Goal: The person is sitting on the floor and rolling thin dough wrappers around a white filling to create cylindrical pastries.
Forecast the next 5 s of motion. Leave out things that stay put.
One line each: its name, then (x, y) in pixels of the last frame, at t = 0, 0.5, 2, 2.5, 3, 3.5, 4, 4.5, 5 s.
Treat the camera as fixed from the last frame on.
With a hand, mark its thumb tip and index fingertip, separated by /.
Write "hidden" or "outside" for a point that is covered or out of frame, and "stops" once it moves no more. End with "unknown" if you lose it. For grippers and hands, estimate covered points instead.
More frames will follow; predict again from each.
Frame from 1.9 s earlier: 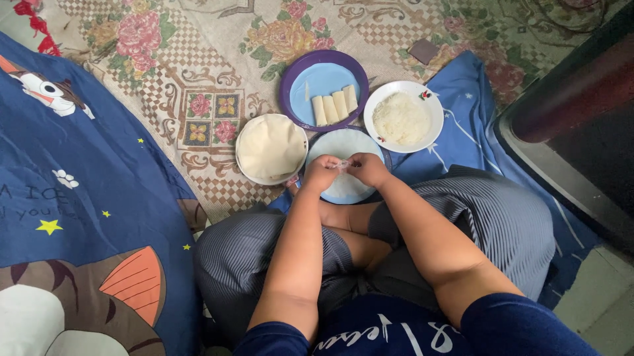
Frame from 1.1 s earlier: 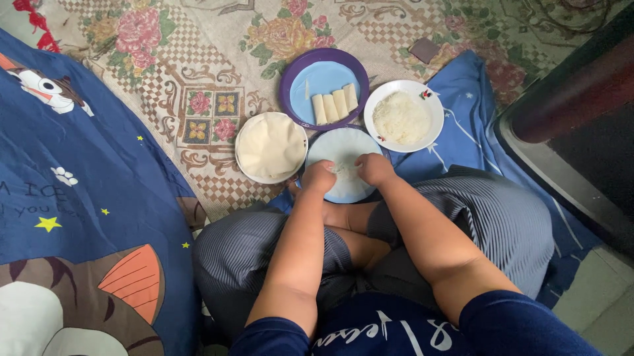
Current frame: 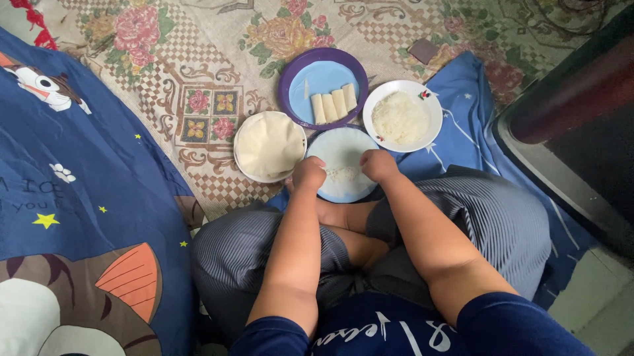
right hand: (365, 168)/(361, 163) (364, 174)/(360, 172) (363, 173)/(361, 173) (360, 167)/(356, 164) (374, 153)/(372, 144) (368, 160)/(360, 152) (361, 166)/(344, 152) (360, 162)/(352, 159) (365, 149)/(365, 150)

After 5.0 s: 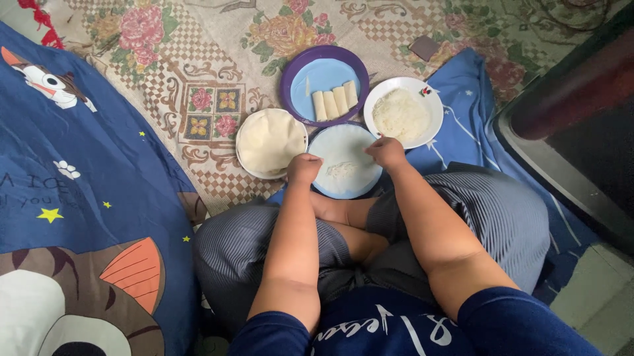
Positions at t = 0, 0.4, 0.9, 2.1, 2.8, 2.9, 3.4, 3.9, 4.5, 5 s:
left hand: (319, 161)/(321, 160) (336, 170)/(339, 167) (336, 174)/(338, 165) (328, 168)/(327, 165) (328, 163)/(321, 160) (330, 164)/(326, 163) (335, 169)/(333, 164) (336, 176)/(337, 170) (333, 173)/(337, 168) (333, 172)/(335, 169)
right hand: (367, 148)/(367, 149) (352, 172)/(348, 170) (358, 172)/(352, 165) (361, 160)/(359, 158) (358, 162)/(357, 160) (353, 168)/(352, 165) (354, 164)/(355, 165) (355, 171)/(350, 168) (356, 173)/(358, 172) (358, 168)/(353, 168)

